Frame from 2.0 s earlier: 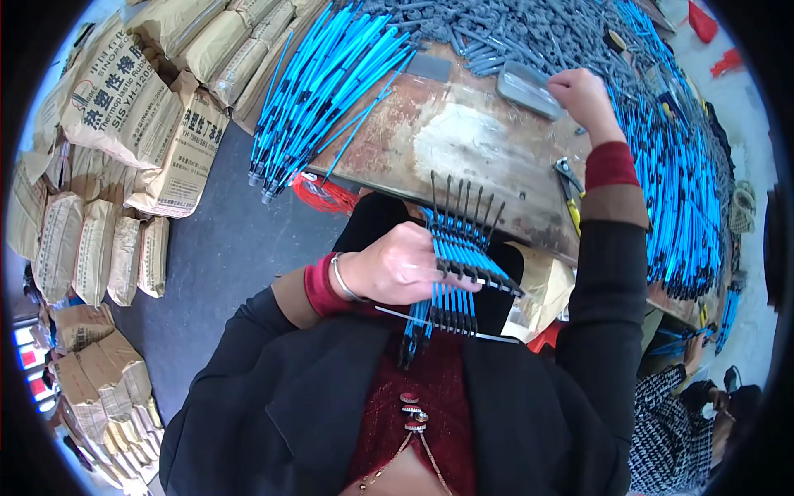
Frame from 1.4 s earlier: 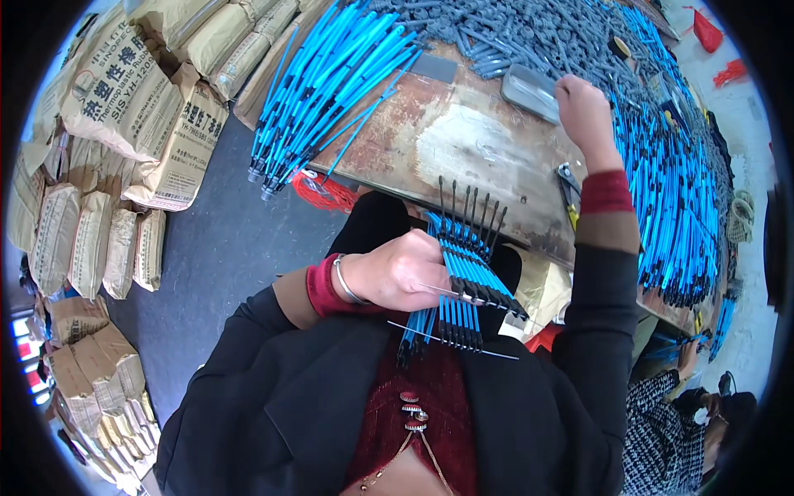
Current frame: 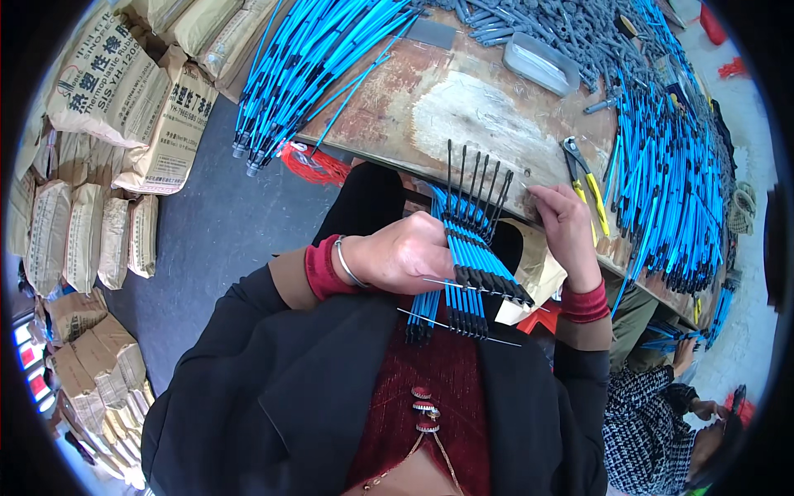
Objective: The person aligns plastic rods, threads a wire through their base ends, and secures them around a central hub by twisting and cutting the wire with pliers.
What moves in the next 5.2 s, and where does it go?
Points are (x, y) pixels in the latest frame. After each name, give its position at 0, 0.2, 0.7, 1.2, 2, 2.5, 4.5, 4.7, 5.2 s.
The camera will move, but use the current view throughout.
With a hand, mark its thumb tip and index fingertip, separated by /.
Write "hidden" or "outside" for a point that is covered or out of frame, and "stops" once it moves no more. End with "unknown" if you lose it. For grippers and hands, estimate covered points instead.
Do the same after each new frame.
bundle of blue and black plastic rods: (466, 246) (465, 245) (461, 242) (460, 238) (459, 237) (463, 236) (466, 232) stops
thin metal wire: (521, 185) (519, 180) (512, 168) (503, 155) (499, 162) (507, 169) (503, 165) (501, 164) (500, 159)
left hand: (453, 280)/(463, 273) (447, 276)/(461, 273) (444, 272)/(451, 271) (448, 266)/(466, 268) (452, 267)/(469, 267) (449, 263)/(471, 264) (451, 268)/(487, 268) (451, 267)/(486, 266) (446, 264)/(485, 259)
right hand: (541, 201)/(535, 190) (537, 195)/(531, 184) (531, 177)/(523, 167) (522, 163)/(515, 155) (527, 171)/(509, 161) (539, 180)/(521, 170) (535, 183)/(514, 166) (532, 179)/(513, 165) (532, 174)/(512, 160)

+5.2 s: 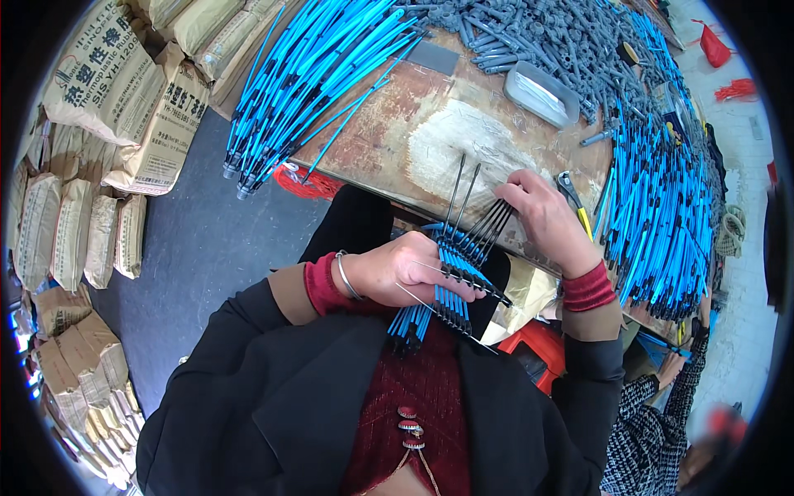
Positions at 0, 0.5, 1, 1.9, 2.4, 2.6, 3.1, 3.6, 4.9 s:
bundle of blue and black plastic rods: (455, 260) (456, 255) (454, 254) (451, 254) (450, 252) (450, 249) (442, 255) (451, 297) (391, 313)
thin metal wire: (494, 191) (491, 184) (490, 183) (488, 172) (485, 167) (481, 161) hidden hidden hidden
left hand: (435, 296)/(474, 295) (444, 286)/(474, 290) (437, 286)/(472, 288) (425, 285)/(463, 288) (426, 275)/(462, 284) (427, 272)/(461, 282) (435, 307)/(458, 307) (452, 368)/(468, 360) (385, 343)/(401, 341)
right hand: (525, 207)/(507, 193) (523, 201)/(504, 186) (520, 199)/(501, 184) (508, 199)/(490, 185) (503, 194)/(485, 180) (502, 190)/(479, 174) (496, 201)/(474, 183) (485, 246)/(474, 219) (413, 284)/(408, 274)

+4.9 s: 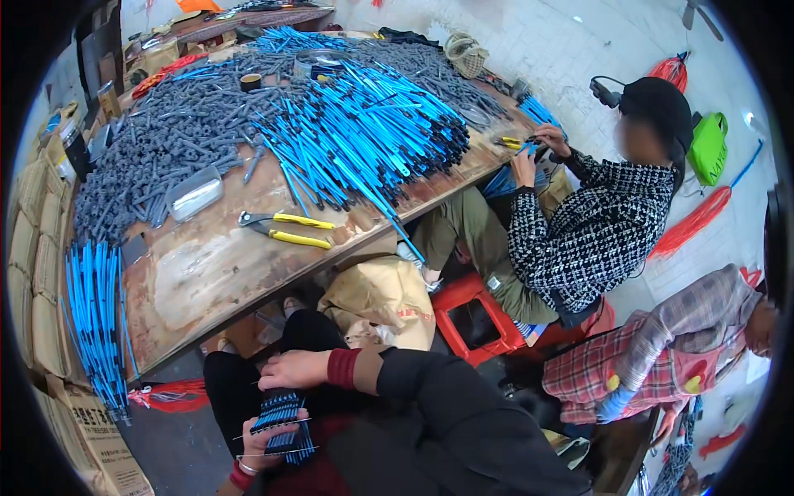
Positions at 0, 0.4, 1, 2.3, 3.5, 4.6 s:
bundle of blue and black plastic rods: (282, 419) (302, 421) (308, 427) (252, 344) (249, 357) (235, 372)
left hand: (297, 440)/(297, 428) (319, 441)/(322, 419) (319, 453)/(319, 437) (258, 351)/(261, 340) (262, 386)/(247, 359) (235, 365)/(240, 348)
right hand: (278, 388)/(269, 387) (284, 387)/(273, 388) (290, 400)/(274, 403) (239, 354)/(245, 347) (239, 360)/(247, 347) (232, 377)/(236, 359)

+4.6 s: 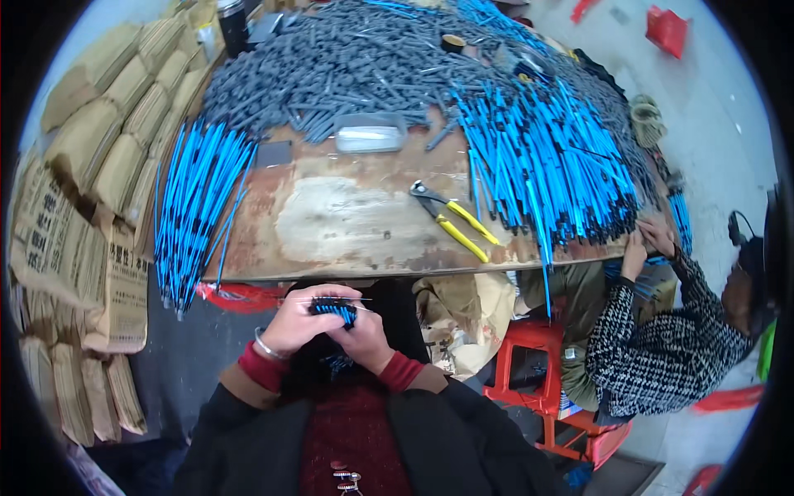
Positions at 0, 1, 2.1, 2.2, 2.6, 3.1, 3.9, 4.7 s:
bundle of blue and black plastic rods: (334, 320) (351, 320) (345, 318) (346, 316) (358, 322) (346, 335) (343, 320) (342, 315)
gray plastic hub: hidden hidden (281, 71) (272, 60) (69, 262) (154, 267) (291, 270) (299, 273)
left hand: (342, 319)/(356, 305) (266, 286)/(268, 248) (285, 90)/(281, 75) (286, 82)/(278, 69) (69, 266)/(67, 260) (103, 296)/(103, 257) (283, 274)/(289, 249) (289, 275)/(301, 253)
right hand: (325, 319)/(338, 304) (334, 313)/(347, 302) (328, 312)/(343, 303) (329, 314)/(343, 304) (345, 311)/(349, 308) (337, 312)/(340, 309) (326, 319)/(340, 303) (328, 313)/(339, 299)

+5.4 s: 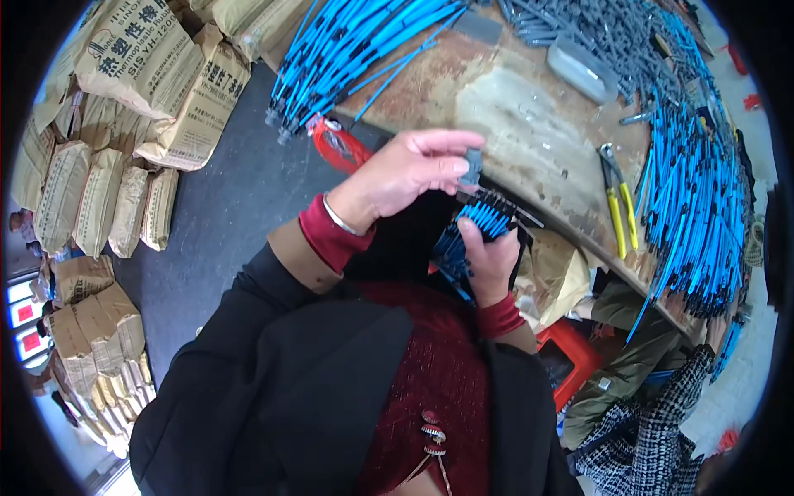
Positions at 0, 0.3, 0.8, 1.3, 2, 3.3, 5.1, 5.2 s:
bundle of blue and black plastic rods: (473, 233) (471, 236) (473, 234) (473, 232) (476, 233) (469, 238) (447, 241) (448, 245)
gray plastic hub: (470, 170) (468, 175) (474, 176) (481, 175) (485, 179) (478, 194) (447, 191) (450, 196)
left hand: (460, 166)/(479, 148) (464, 169)/(482, 152) (467, 171)/(485, 152) (468, 171)/(486, 158) (466, 211)/(488, 161) (464, 211)/(481, 180) (443, 215)/(463, 175) (445, 218)/(464, 182)
right hand: (461, 223)/(478, 213) (462, 223)/(478, 211) (464, 219)/(481, 207) (463, 220)/(482, 205) (461, 217)/(485, 208) (462, 219)/(479, 211) (452, 220)/(457, 211) (451, 225)/(458, 217)

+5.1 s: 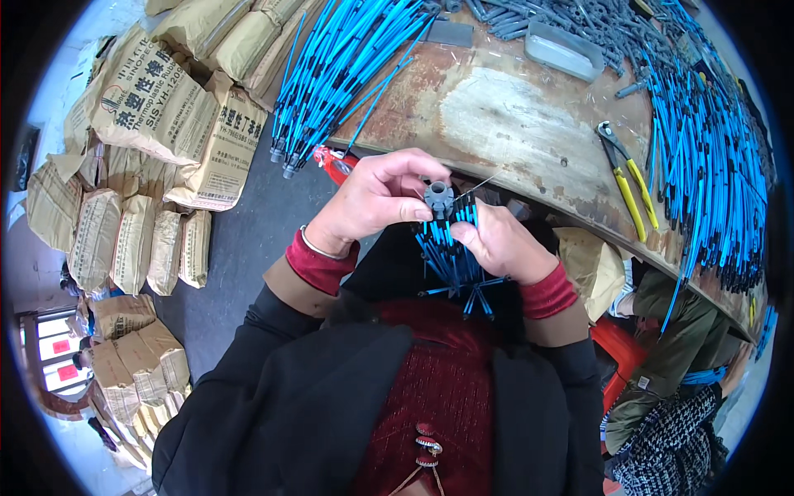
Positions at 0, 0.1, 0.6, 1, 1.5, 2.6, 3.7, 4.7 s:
bundle of blue and black plastic rods: (447, 246) (449, 250) (453, 256) (466, 249) (460, 252) (440, 239) (436, 245) (445, 262)
gray plastic hub: (439, 196) (444, 200) (455, 210) (478, 195) (468, 167) (438, 170) (428, 169) (435, 206)
left hand: (432, 219)/(449, 177) (434, 222)/(450, 184) (443, 232)/(459, 200) (465, 202)/(472, 179) (472, 185)/(455, 159) (440, 188)/(432, 158) (439, 199)/(435, 164) (455, 231)/(457, 190)
right hand: (451, 224)/(459, 215) (452, 230)/(462, 220) (455, 235)/(440, 225) (477, 223)/(461, 216) (466, 201)/(466, 191) (444, 208)/(461, 191) (437, 205)/(444, 211) (456, 235)/(461, 237)

